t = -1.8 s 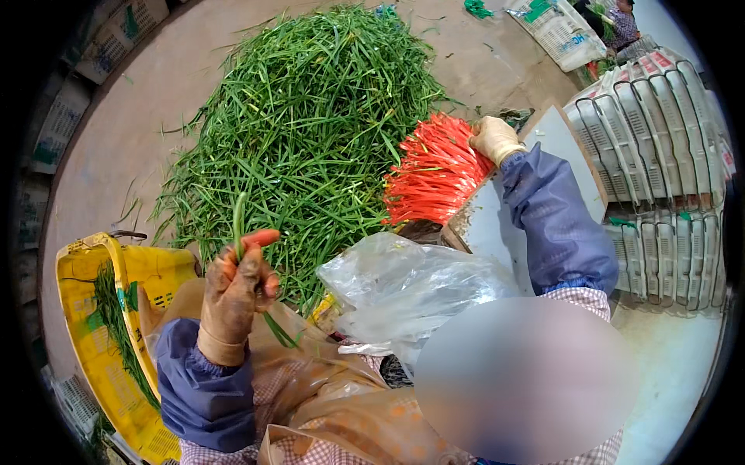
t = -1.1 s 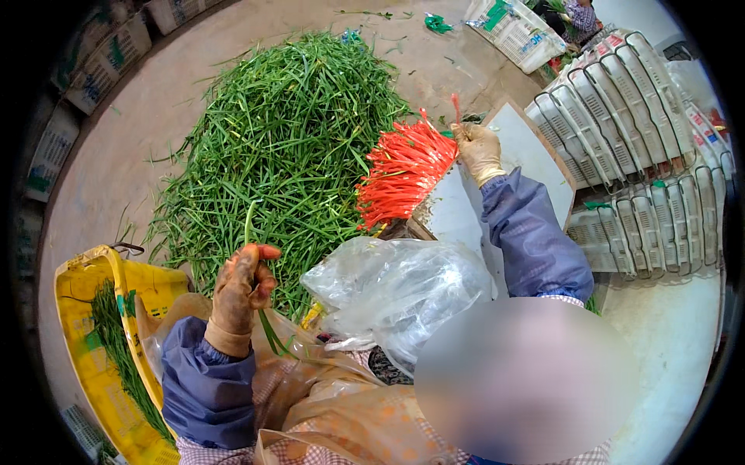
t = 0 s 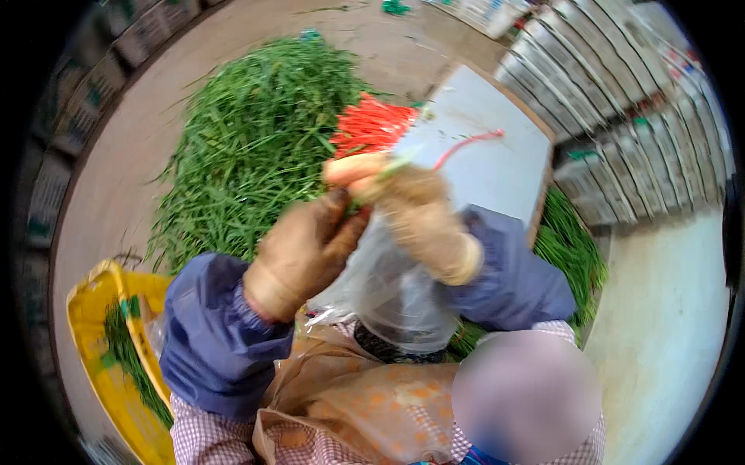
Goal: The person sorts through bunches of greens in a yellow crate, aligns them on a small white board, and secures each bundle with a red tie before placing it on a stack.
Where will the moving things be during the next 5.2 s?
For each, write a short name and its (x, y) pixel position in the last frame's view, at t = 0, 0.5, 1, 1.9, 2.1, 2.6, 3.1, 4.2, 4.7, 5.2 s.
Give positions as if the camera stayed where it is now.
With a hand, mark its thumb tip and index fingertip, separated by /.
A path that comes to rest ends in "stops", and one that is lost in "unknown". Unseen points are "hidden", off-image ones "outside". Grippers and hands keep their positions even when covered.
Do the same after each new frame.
red plastic tie: (466, 143) (454, 173) hidden hidden hidden hidden hidden hidden hidden hidden
bunch of green chives: hidden hidden hidden hidden hidden hidden (201, 429) (173, 408) (175, 409) (167, 407)
left hand: (367, 223)/(361, 213) (159, 347)/(150, 320) (143, 460)/(139, 457) outside outside outside outside outside (203, 439)/(197, 439) (164, 423)/(177, 433)
right hand: (390, 173)/(363, 153) (481, 140)/(478, 132) (120, 291)/(113, 283) (195, 420)/(176, 416) (198, 424)/(182, 418) (182, 427)/(166, 414) (204, 423)/(180, 420) (166, 403)/(151, 387) stops

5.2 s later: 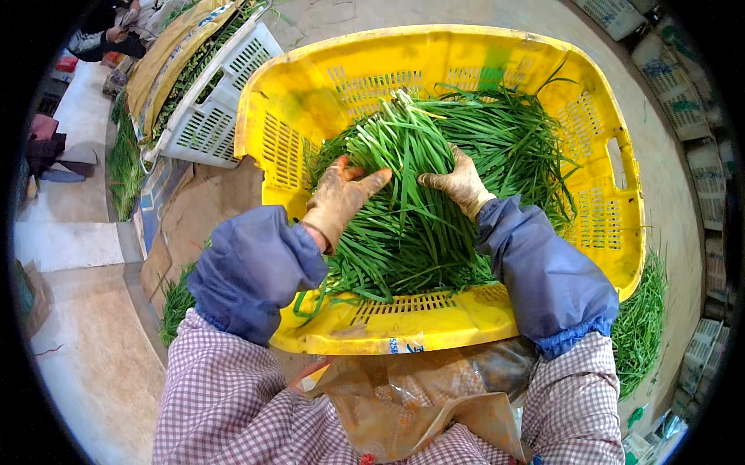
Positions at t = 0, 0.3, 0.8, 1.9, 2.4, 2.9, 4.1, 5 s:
bunch of green chives: (407, 180) (406, 175) (412, 188) (443, 199) (435, 220) (414, 223) (579, 451) outside
left hand: (387, 175)/(348, 162) (413, 177)/(373, 150) (413, 165)/(403, 152) (407, 185)/(394, 154) (415, 181)/(422, 162) (398, 186)/(399, 163) unknown
right hand: (420, 178)/(437, 146) (412, 190)/(434, 148) (457, 178)/(479, 159) (432, 153)/(435, 130) (402, 194)/(397, 161) (391, 199)/(394, 183) unknown

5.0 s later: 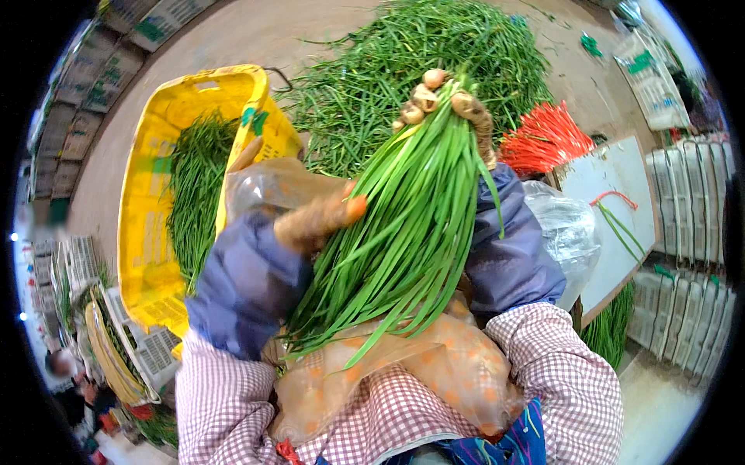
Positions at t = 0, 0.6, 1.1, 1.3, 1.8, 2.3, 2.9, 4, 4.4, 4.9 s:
bunch of green chives: (407, 221) (365, 197) (354, 225) (354, 218) (375, 130) (258, 190) (263, 217) (267, 220) (279, 223) (290, 215)
left hand: (373, 210)/(405, 177) (371, 199)/(368, 202) (386, 188)/(375, 211) (383, 191)/(364, 211) (393, 204)/(356, 149) (276, 294)/(278, 273) (265, 328)/(267, 312) (273, 321)/(277, 305) (286, 318)/(293, 304) (288, 316)/(296, 305)
right hand: (463, 100)/(434, 77) (369, 172)/(355, 176) (374, 183)/(356, 196) (368, 170)/(352, 182) (354, 133)/(356, 121) (354, 123)/(318, 117) (355, 116)/(347, 135) (362, 166)/(355, 175) (338, 163)/(349, 146) (415, 101)/(420, 95)

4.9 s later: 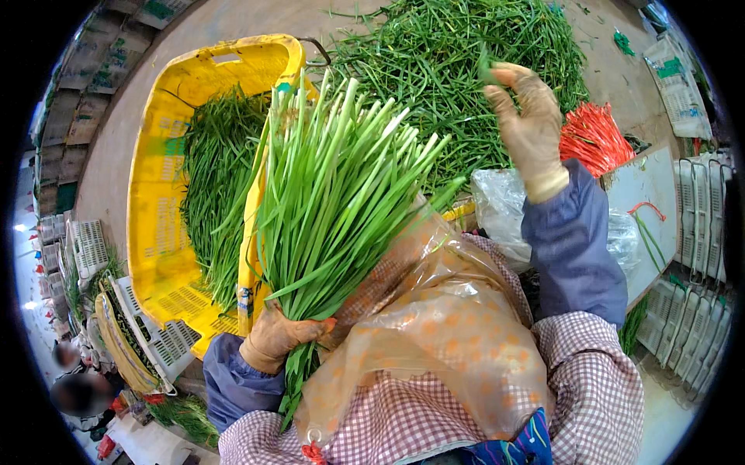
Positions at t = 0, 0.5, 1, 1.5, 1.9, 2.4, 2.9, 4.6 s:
bunch of green chives: (328, 209) (331, 211) (339, 215) (339, 222) (346, 218) (363, 215) (369, 221) (359, 203)
left hand: (327, 321)/(337, 311) (328, 320)/(336, 314) (342, 322)/(340, 283) (349, 310)/(353, 278) (347, 312)/(350, 276) (346, 310)/(344, 274) (332, 303)/(305, 250) (315, 278)/(273, 220)
right hand: (486, 93)/(490, 85) (467, 99)/(467, 93) (413, 133)/(410, 118) (366, 214)/(380, 149) (389, 177)/(386, 164) (463, 141)/(473, 99) (446, 123)/(442, 115) (555, 41)/(538, 39)

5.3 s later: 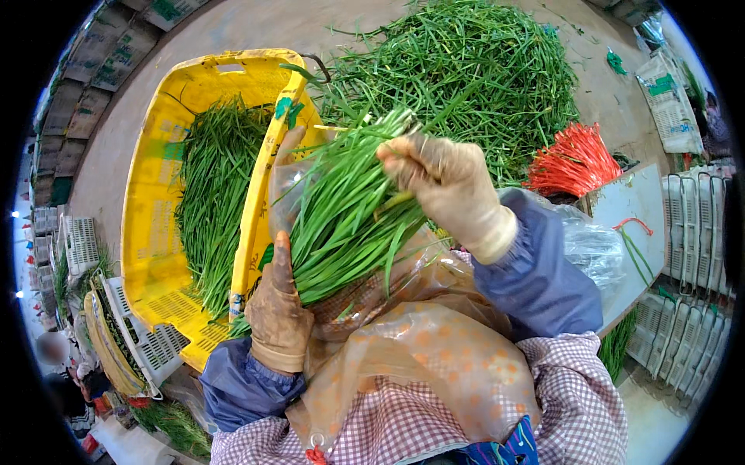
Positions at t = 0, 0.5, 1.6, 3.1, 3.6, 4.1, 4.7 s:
right hand: (388, 167)/(382, 135) (366, 177)/(376, 106) (454, 58)/(420, 85) (370, 232)/(355, 206) (523, 105)/(513, 100) (398, 174)/(400, 151) (401, 135)/(394, 132)

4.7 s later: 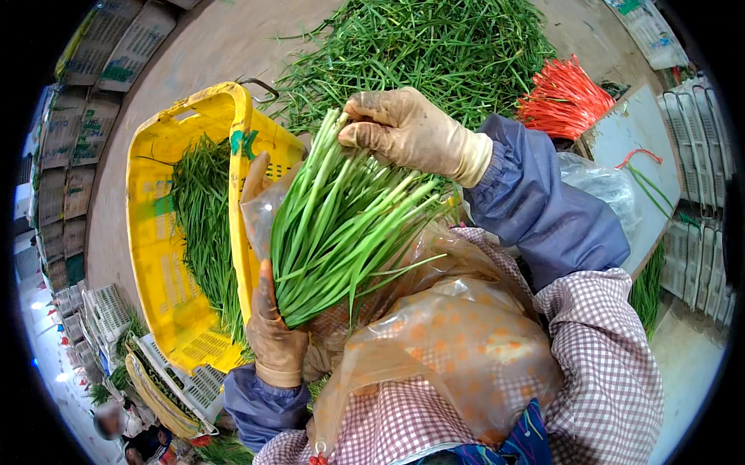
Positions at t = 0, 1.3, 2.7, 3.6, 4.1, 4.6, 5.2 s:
bunch of green chives: (340, 227) (341, 223) (315, 225) (287, 214) (282, 217) (288, 207) (282, 215)
left hand: (308, 299)/(260, 261) (306, 301)/(263, 258) (283, 297)/(291, 274) (287, 319)/(284, 302) (292, 318)/(288, 294) stops
right hand: (342, 139)/(340, 135) (373, 145)/(366, 128) (302, 110)/(301, 122) (397, 121)/(391, 103) (328, 166)/(330, 152) (446, 42)/(440, 43) (320, 146)/(318, 116)

